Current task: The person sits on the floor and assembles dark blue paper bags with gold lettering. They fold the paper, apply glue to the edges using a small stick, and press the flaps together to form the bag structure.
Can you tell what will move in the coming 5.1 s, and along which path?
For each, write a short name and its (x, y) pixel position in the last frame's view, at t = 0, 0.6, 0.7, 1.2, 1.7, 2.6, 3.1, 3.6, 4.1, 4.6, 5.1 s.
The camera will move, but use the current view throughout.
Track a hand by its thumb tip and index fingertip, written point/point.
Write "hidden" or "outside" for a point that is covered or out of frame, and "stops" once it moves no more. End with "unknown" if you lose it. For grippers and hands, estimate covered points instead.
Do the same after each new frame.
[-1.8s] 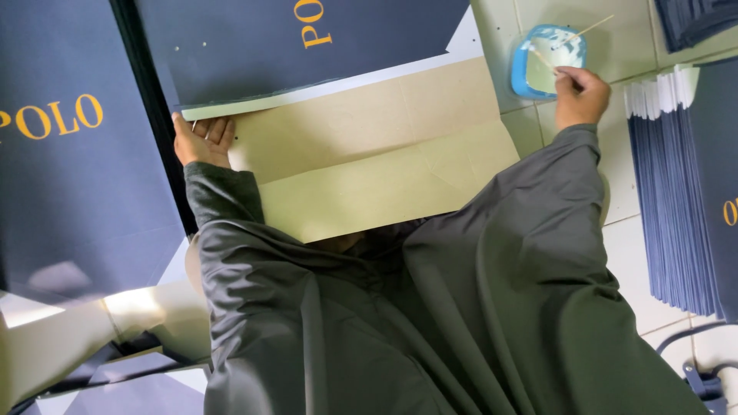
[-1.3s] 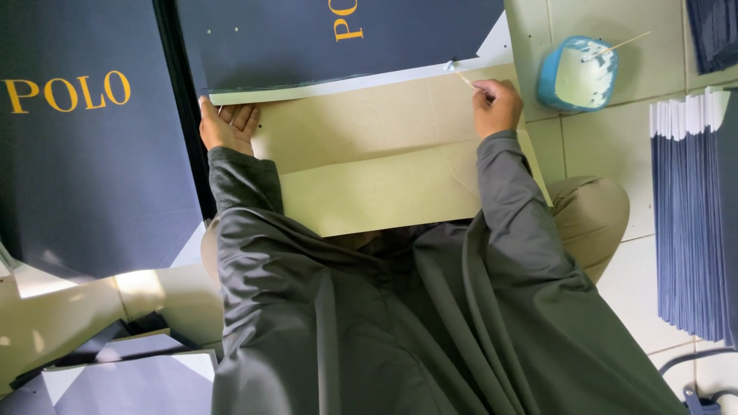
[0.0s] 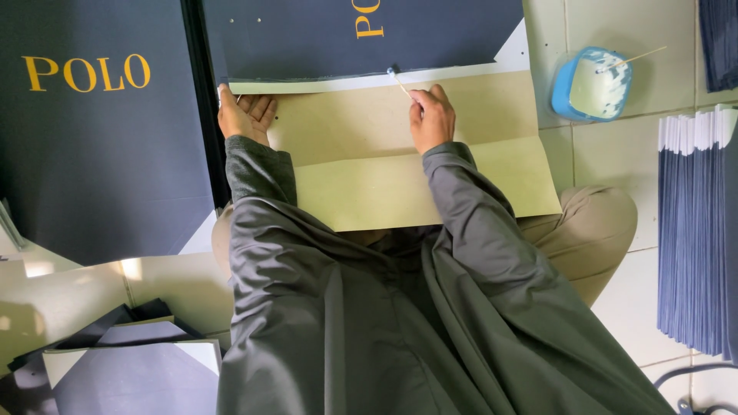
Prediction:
small wooden glue stick: (401, 85) (427, 84) (408, 86) (437, 80) (461, 84) (452, 84) (451, 89) (601, 92) (588, 99) (568, 74) (522, 72)
right hand: (416, 102)/(411, 95) (437, 104)/(432, 95) (419, 105)/(413, 97) (452, 99)/(447, 92) (472, 100)/(468, 92) (469, 99)/(464, 90) (467, 107)/(461, 97) (615, 99)/(610, 90) (608, 105)/(599, 98) (586, 88)/(579, 77) (536, 84)/(529, 75)

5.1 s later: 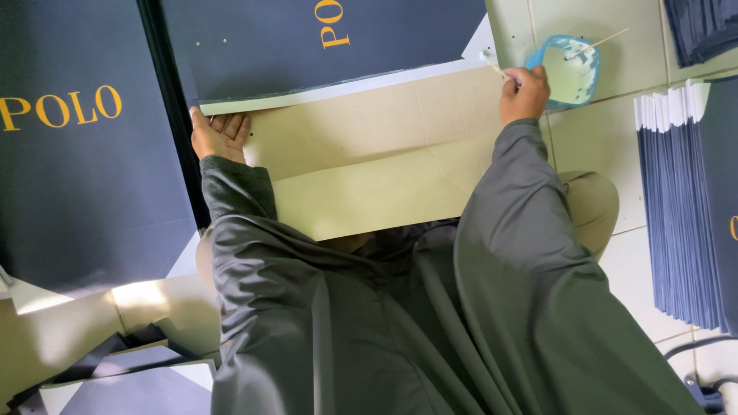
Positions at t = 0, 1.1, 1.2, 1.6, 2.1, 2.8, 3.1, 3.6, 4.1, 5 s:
small wooden glue stick: (497, 68) (484, 68) (500, 66) (451, 76) (495, 69) (468, 78) (457, 83) (491, 76) (492, 74) (450, 85)
right hand: (512, 78)/(504, 70) (504, 80)/(495, 70) (516, 75)/(510, 67) (476, 92)/(462, 78) (509, 81)/(501, 71) (490, 93)/(478, 78) (479, 96)/(466, 84) (509, 89)/(499, 80) (510, 86)/(501, 80) (459, 97)/(455, 91)

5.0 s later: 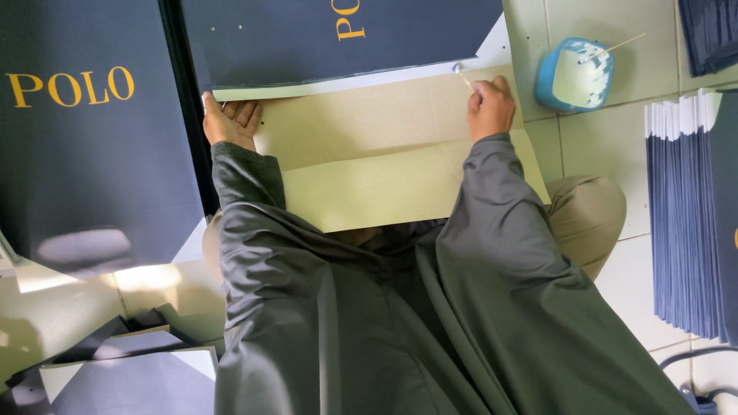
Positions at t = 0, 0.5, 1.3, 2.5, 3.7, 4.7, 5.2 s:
small wooden glue stick: (466, 81) (448, 81) (531, 72) hidden hidden hidden hidden
dark blue POLO paper bag: (364, 88) (363, 87) (364, 84) (368, 79) (358, 68) (357, 68) (362, 72)
left hand: (204, 90)/(223, 94) (203, 91)/(223, 94) (203, 88)/(222, 92) (197, 93)/(217, 90) (231, 109)/(232, 127) (243, 130)/(239, 136) (249, 120)/(237, 120)
right hand: (474, 93)/(470, 87) (460, 98)/(455, 90) (537, 87)/(537, 77) (416, 123)/(402, 126) (391, 79)/(392, 80) (352, 124)/(360, 123) (335, 88)/(345, 87)

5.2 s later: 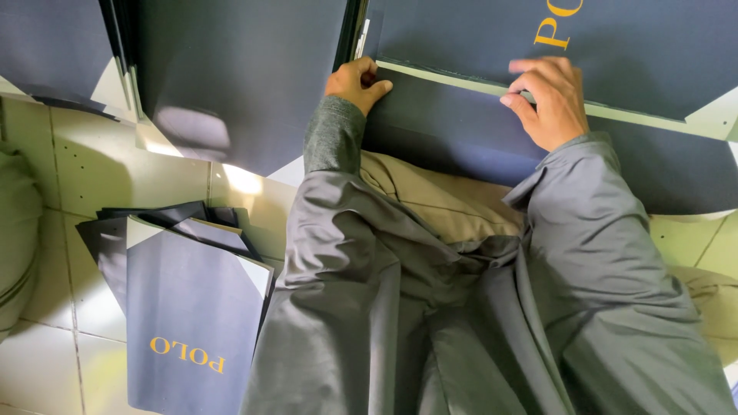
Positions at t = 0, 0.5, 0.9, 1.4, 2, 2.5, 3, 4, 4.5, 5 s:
left hand: (389, 87)/(377, 82) (379, 80)/(374, 58) (379, 79)/(374, 61) (378, 72)/(373, 66) (380, 72)/(376, 69) (381, 67)/(377, 64) (379, 66)/(379, 60) (380, 76)/(377, 69) (420, 108)/(411, 60) (441, 114)/(430, 70)
right hand: (504, 94)/(515, 97) (504, 87)/(516, 87) (502, 84)/(513, 87) (502, 87)/(512, 89) (503, 87)/(513, 91) (503, 88)/(514, 93) (502, 89)/(514, 94) (503, 88)/(515, 94) (502, 86)/(516, 93) (541, 86)/(555, 89)

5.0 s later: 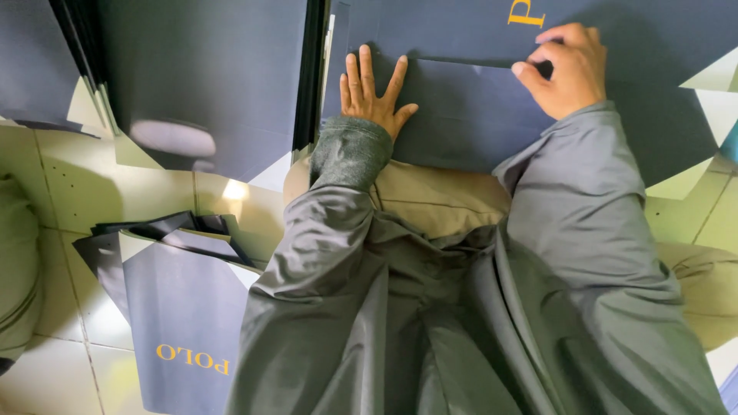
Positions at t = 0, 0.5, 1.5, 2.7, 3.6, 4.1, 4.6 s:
dark blue POLO paper bag: (521, 71) (519, 73) (526, 78) (529, 78) (501, 77) stops
left hand: (418, 103)/(402, 59) (420, 101)/(405, 57) (453, 102)/(411, 58) (479, 99)/(448, 66) (480, 74)/(424, 43) (478, 73)/(421, 40) (500, 80)/(457, 47)
right hand: (516, 66)/(531, 69) (520, 71)/(535, 76) (517, 73)/(539, 78) (519, 78)/(538, 81) (608, 85)/(619, 89) (603, 80)/(617, 88) (597, 80)/(615, 86)

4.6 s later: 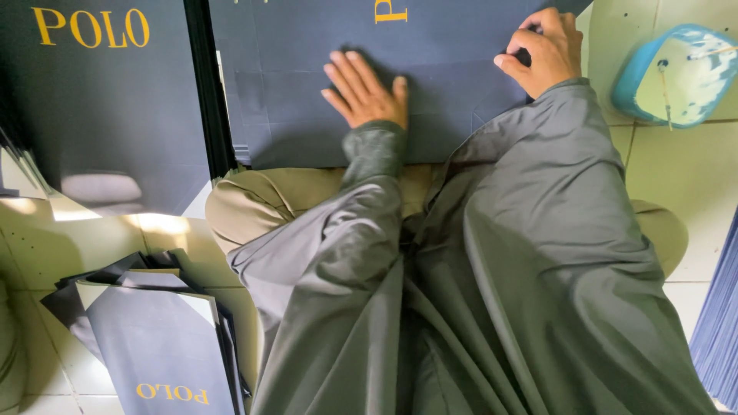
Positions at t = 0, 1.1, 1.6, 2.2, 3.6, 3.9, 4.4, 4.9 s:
dark blue POLO paper bag: (402, 71) (392, 70) (394, 66) (392, 72) (408, 56) (409, 65) (407, 74) (405, 94)
left hand: (407, 75)/(354, 53) (491, 96)/(486, 54) (492, 96)/(487, 54) (502, 90)/(491, 52) (408, 65)/(388, 32) (413, 63)/(391, 33) (416, 62)/(396, 30) (407, 71)/(387, 44)
right hand: (498, 58)/(514, 60) (535, 52)/(544, 54) (538, 52)/(562, 46) (504, 89)/(553, 48) (504, 54)/(536, 13) (468, 115)/(487, 79) (515, 138)/(557, 114) (418, 172)/(407, 146)

